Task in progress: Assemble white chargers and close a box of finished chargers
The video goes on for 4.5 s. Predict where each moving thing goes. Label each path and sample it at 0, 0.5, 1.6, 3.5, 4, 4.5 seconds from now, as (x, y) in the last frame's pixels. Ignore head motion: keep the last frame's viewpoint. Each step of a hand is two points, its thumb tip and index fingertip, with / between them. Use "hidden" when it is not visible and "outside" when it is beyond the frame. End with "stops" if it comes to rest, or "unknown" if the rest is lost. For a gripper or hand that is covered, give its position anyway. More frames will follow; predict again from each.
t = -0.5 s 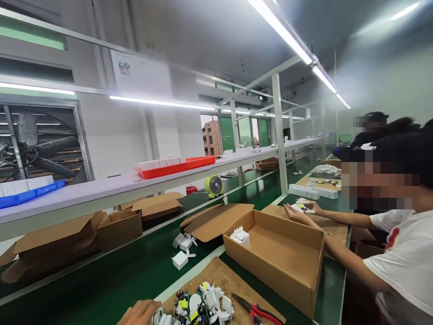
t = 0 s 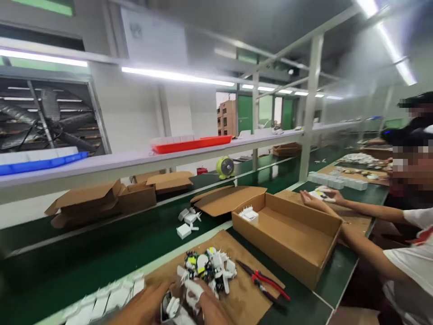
white charger with plug cap: (172, 305) (167, 308) (166, 307) (151, 297) (147, 289) (142, 284)
left hand: outside/(176, 282) outside/(167, 281) outside/(166, 281) (146, 304)/(158, 295) (148, 294)/(159, 278) outside

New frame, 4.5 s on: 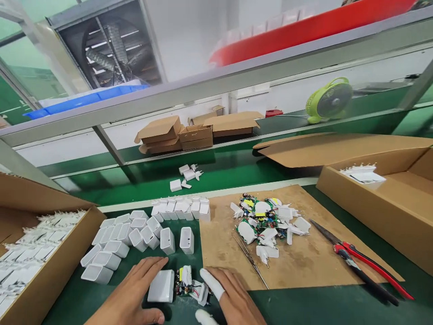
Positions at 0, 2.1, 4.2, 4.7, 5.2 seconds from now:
white charger shell: (161, 286) (170, 287) (170, 276) (169, 281) (173, 284)
circuit board with wired white plug cap: (189, 284) (191, 295) (162, 288) (167, 279) (182, 256)
left hand: (152, 319)/(169, 261) (185, 312)/(175, 256) (158, 302)/(163, 281) (162, 269)/(157, 286) (178, 299)/(165, 262)
right hand: (205, 308)/(196, 273) (214, 311)/(189, 266) unknown

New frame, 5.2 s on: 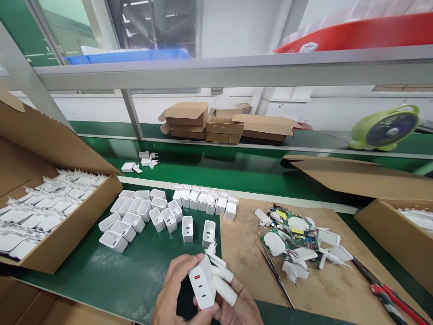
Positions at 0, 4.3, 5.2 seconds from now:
lidded cardboard box full of chargers: (47, 215) (47, 215) (83, 187)
right hand: (215, 278)/(205, 267) (119, 162)/(122, 158) (126, 134)/(138, 141)

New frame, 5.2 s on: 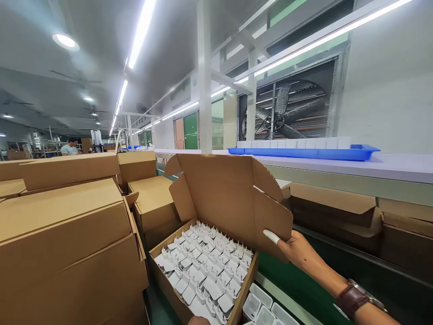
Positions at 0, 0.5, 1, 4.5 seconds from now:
lidded cardboard box full of chargers: (206, 269) (209, 270) (213, 268) (203, 322)

